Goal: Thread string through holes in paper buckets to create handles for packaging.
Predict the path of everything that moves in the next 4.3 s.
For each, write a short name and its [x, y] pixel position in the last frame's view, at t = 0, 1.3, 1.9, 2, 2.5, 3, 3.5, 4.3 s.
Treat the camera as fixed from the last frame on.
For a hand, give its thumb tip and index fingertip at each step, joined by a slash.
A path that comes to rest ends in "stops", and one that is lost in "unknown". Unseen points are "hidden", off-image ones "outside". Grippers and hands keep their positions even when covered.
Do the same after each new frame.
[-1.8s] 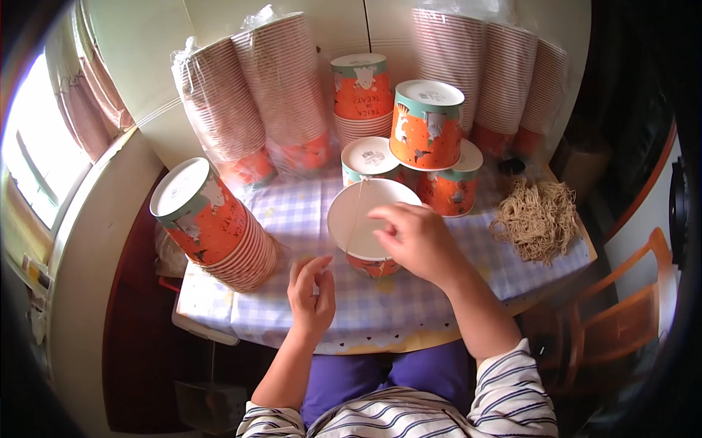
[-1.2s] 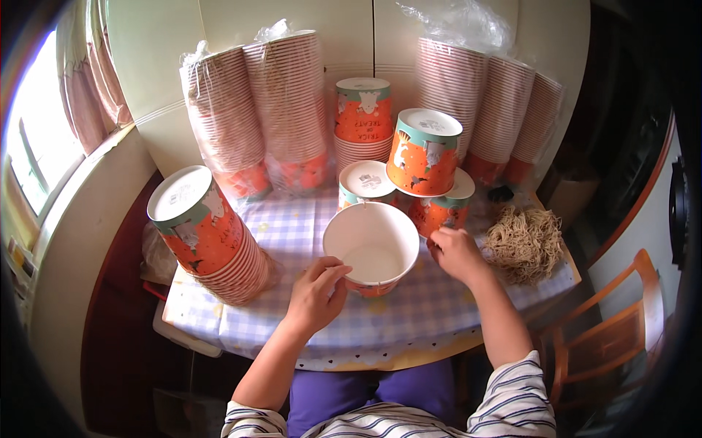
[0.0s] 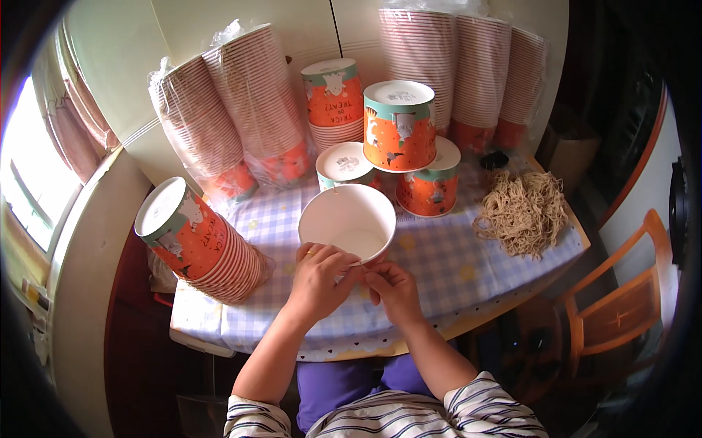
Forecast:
orange paper bucket with string handle: [348, 227] [350, 225] [349, 226] [348, 225] [347, 245] [336, 242] [343, 234] [341, 231]
left hand: [354, 269]/[354, 262] [361, 269]/[370, 251] [354, 271]/[361, 259] [351, 272]/[359, 260] [292, 248]/[303, 232] [382, 264]/[374, 246] [381, 264]/[377, 251] [376, 258]/[374, 249]
right hand: [366, 273]/[366, 274] [364, 272]/[362, 272] [369, 273]/[368, 272] [372, 274]/[370, 273] [390, 245]/[389, 240] [375, 255]/[374, 250] [388, 252]/[385, 253] [378, 254]/[372, 253]

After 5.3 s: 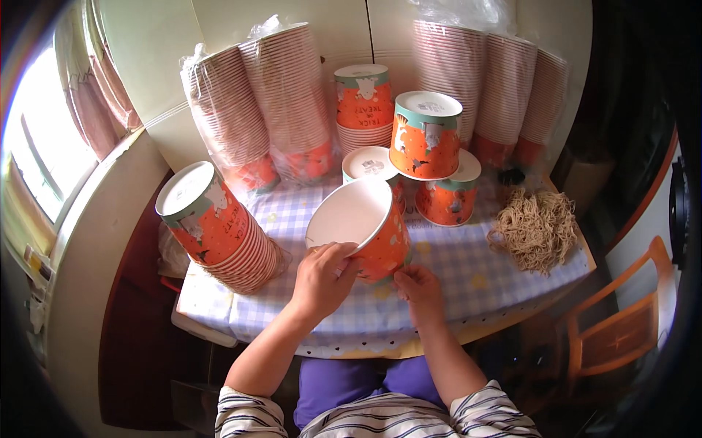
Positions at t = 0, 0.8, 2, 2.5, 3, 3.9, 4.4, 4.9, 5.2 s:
orange paper bucket with string handle: [360, 230] [351, 210] [198, 206] stops
left hand: [358, 264]/[356, 251] [332, 268]/[324, 261] [392, 253]/[389, 250] [393, 254]/[390, 250] [393, 254]/[390, 250] [391, 256]/[389, 252] [388, 258]/[388, 253] [378, 254]/[378, 250] [396, 239]/[397, 234]
right hand: [396, 274]/[399, 271] [405, 236]/[406, 227] [216, 158]/[218, 162] [210, 168]/[213, 170] [212, 173]/[215, 175] [222, 182]/[219, 183] [294, 215]/[277, 198] [434, 212]/[439, 196] [439, 141]/[450, 106]

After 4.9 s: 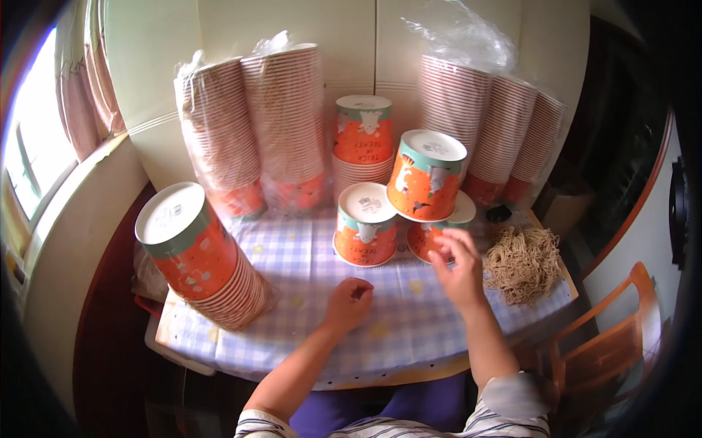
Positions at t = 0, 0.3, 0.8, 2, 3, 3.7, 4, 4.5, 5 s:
orange paper bucket: [427, 176] [441, 173] [460, 168] [415, 275] stops
piece of twine: hidden hidden hidden hidden [554, 181] [474, 214] [457, 224] [443, 247] [445, 238]
left hand: [371, 291]/[371, 287] [391, 277]/[391, 273] [386, 272]/[386, 267] [367, 263]/[371, 254] [358, 257]/[365, 258] [356, 249]/[359, 247] [425, 245]/[424, 233] [434, 264]/[436, 257] [434, 266]/[436, 258]
right hand: [434, 253]/[440, 239] [444, 184]/[459, 150] [497, 209]/[504, 197] [498, 271]/[496, 268] [561, 139]/[557, 137] [483, 189]/[477, 188] [460, 211]/[454, 208] [456, 214]/[449, 213] [454, 220]/[448, 219]

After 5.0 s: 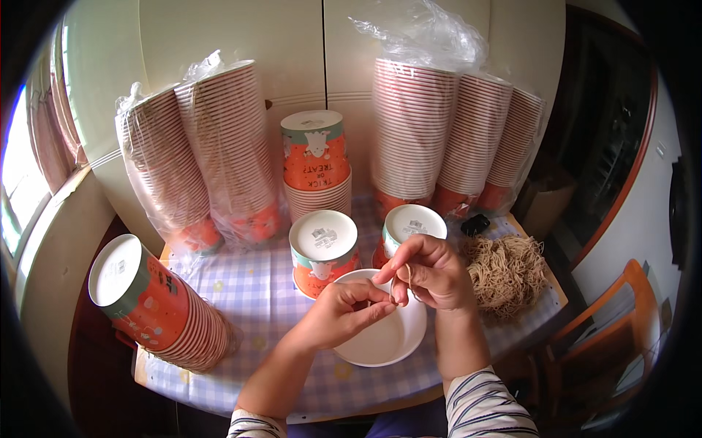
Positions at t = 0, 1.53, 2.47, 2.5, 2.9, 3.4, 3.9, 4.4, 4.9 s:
piece of twine: [399, 281] [371, 291] [368, 291] [367, 292] [367, 295] [371, 299] [348, 279] [343, 281] [341, 282]
left hand: [390, 310]/[393, 300] [366, 298]/[363, 293] [361, 299]/[358, 290] [360, 299]/[358, 291] unknown
right hand: [407, 263]/[400, 263] [379, 294]/[381, 288] [377, 294]/[377, 289] [377, 295]/[377, 289] [377, 299]/[376, 292] [380, 301]/[382, 293] [369, 287]/[369, 286] [352, 288]/[357, 286] [349, 288]/[355, 287]

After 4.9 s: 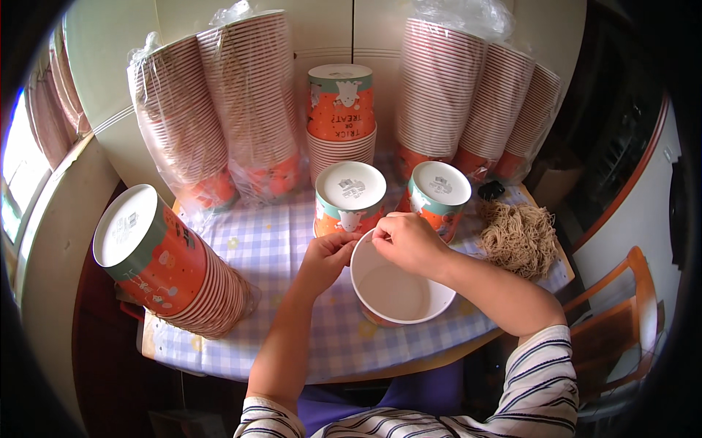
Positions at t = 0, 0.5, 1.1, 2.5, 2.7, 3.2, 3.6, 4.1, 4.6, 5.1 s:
orange paper bucket: [403, 278] [402, 278] [402, 278] [387, 263] [387, 256] [392, 253] stops
piece of twine: [367, 234] [367, 234] [368, 235] [371, 282] [373, 282] [359, 301] [358, 303] [360, 303] [367, 303] [367, 303]
left hand: [356, 241]/[363, 238] [358, 242]/[366, 238] [359, 244]/[365, 238] [330, 290]/[336, 295] [339, 296]/[346, 301] [350, 318]/[356, 321] [350, 318]/[356, 320] [359, 323]/[363, 318] [362, 325]/[364, 315] [357, 313]/[364, 295]
right hand: [377, 240]/[382, 239] [377, 238]/[383, 239] [378, 237]/[384, 238] [407, 309]/[410, 305] [406, 301]/[407, 298] [365, 328]/[364, 321] [379, 322]/[379, 316] [363, 322]/[366, 314] [370, 317]/[373, 312] [369, 324]/[372, 320]

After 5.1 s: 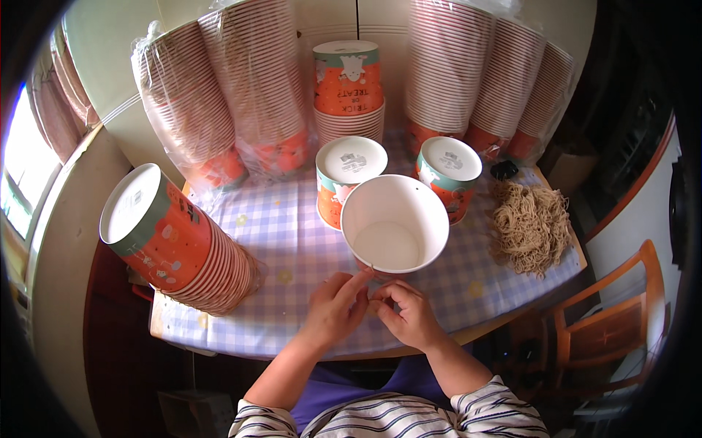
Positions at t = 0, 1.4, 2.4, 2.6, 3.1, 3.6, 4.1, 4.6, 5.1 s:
left hand: [362, 290]/[368, 271] [360, 289]/[361, 288] [361, 290]/[362, 287] [359, 290]/[359, 286] [357, 292]/[353, 287] [358, 293]/[355, 287] stops
right hand: [374, 302]/[377, 298] [372, 287]/[373, 282] [366, 289]/[365, 283] [368, 287]/[364, 285] [372, 283]/[364, 283] stops

